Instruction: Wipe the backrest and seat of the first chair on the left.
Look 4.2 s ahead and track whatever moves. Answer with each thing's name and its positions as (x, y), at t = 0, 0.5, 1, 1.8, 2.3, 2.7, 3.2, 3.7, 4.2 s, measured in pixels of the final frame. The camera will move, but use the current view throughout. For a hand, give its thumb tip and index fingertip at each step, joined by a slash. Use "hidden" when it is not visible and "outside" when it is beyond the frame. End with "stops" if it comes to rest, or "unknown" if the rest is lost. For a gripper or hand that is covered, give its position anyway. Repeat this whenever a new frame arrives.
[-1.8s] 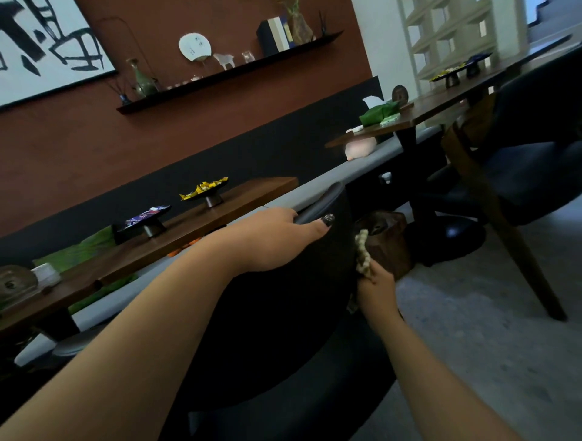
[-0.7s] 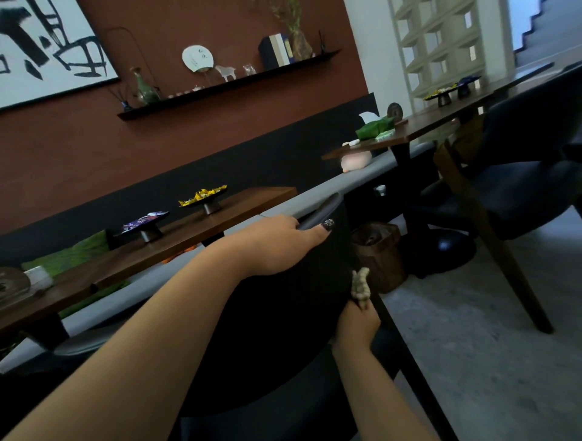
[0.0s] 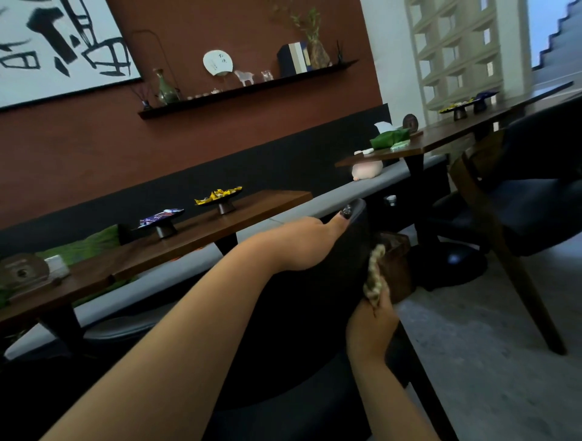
checkered cleaning cloth: (375, 275) (369, 234) (362, 225) (369, 280) (377, 250) (335, 266) (164, 382) (199, 371) (259, 429)
left hand: (345, 212)/(332, 233) (341, 205)/(330, 221) (348, 194)/(336, 212) (336, 208)/(328, 198) (224, 280)/(231, 315) (186, 277)/(206, 309) (175, 277)/(195, 309) (201, 288)/(184, 317) (200, 279)/(175, 324)
right hand: (369, 290)/(366, 276) (357, 256)/(359, 229) (356, 235)/(361, 211) (355, 301)/(361, 267) (355, 260)/(368, 242) (311, 278)/(347, 250) (192, 378)/(154, 355) (223, 364)/(188, 339) (273, 408)/(252, 396)

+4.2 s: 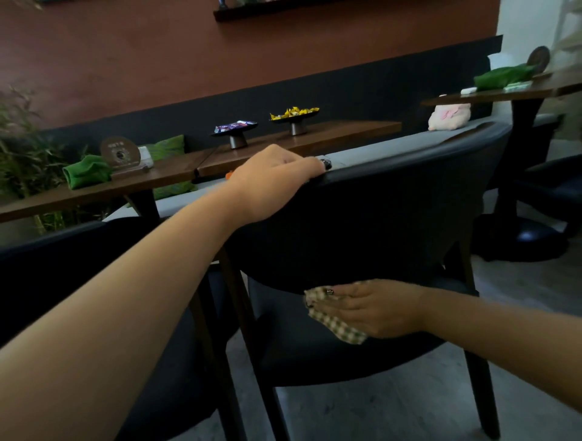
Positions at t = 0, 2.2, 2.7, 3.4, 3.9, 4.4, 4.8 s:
checkered cleaning cloth: (333, 317) hidden (496, 193) (439, 276) (407, 237) (525, 161) (441, 185)

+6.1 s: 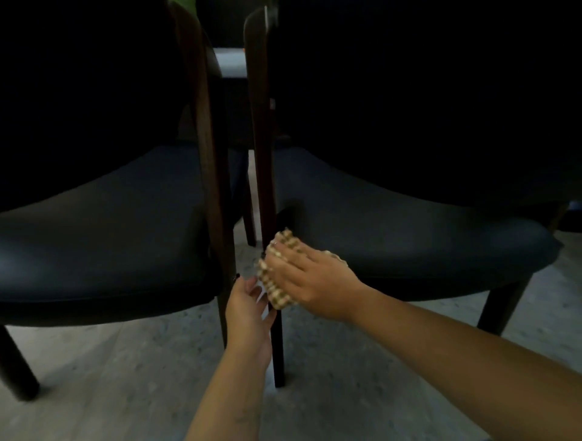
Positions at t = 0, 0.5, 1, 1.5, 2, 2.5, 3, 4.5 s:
checkered cleaning cloth: (280, 269) (394, 303) outside (531, 269) (513, 299) (362, 328) (292, 244) (534, 230)
left hand: (244, 277)/(260, 275) (293, 269)/(266, 260) (408, 274)/(408, 235) (399, 263)/(403, 229) (292, 271)/(281, 244) (281, 272)/(273, 251) (290, 288)/(288, 263) (357, 249)/(346, 220)
right hand: (292, 277)/(271, 262) (400, 309)/(376, 302) outside (517, 270)/(539, 272) (492, 303)/(492, 293) (371, 323)/(361, 316) (293, 266)/(274, 233) (528, 259)/(534, 220)

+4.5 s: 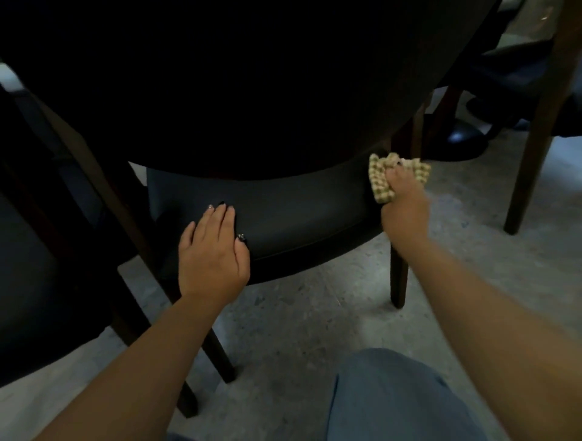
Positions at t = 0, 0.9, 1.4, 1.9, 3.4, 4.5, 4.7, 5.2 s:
checkered cleaning cloth: (395, 175) hidden outside outside hidden outside (463, 4) (386, 139)

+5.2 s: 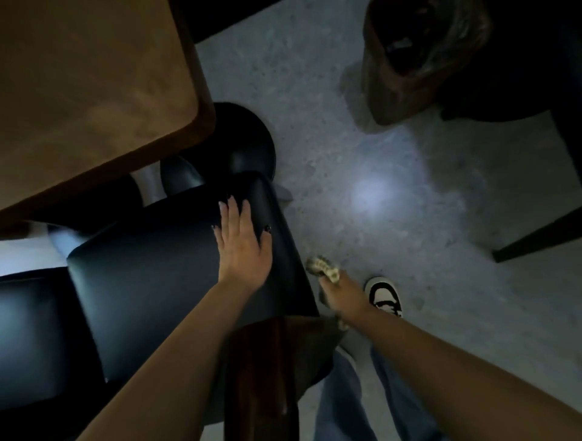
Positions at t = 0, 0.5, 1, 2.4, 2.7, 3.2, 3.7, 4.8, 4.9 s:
checkered cleaning cloth: (325, 271) (303, 247) (276, 187) outside outside outside outside (146, 354) (137, 316)
black padded chair with wooden arms: (182, 318) (182, 318) (182, 318) (232, 359) (236, 355) (257, 387) (304, 435) (275, 398) (275, 398)
left hand: (262, 226)/(240, 199) (261, 228)/(236, 202) (261, 227)/(234, 202) outside outside/(212, 435) outside outside (179, 432)/(152, 414) (175, 397)/(143, 389)
right hand: (320, 276)/(318, 278) (296, 248)/(291, 254) (274, 199)/(273, 198) outside outside outside outside (145, 364)/(157, 341) (141, 330)/(145, 309)

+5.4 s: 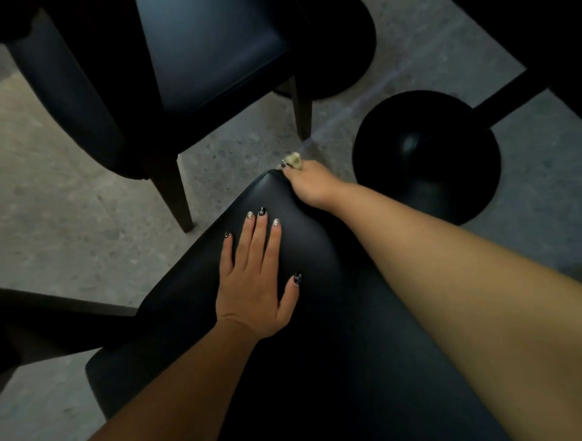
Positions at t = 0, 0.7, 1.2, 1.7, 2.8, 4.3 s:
checkered cleaning cloth: (292, 162) (349, 204) (482, 327) (533, 381) (188, 231) (230, 207)
left hand: (292, 275)/(271, 225) (292, 271)/(271, 221) (373, 327)/(362, 270) (385, 341)/(368, 282) (264, 395)/(171, 318) (247, 341)/(190, 292)
right hand: (285, 165)/(283, 177) (355, 216)/(349, 223) (495, 349)/(478, 344) (547, 407)/(523, 399) (183, 233)/(205, 235) (240, 202)/(231, 200)

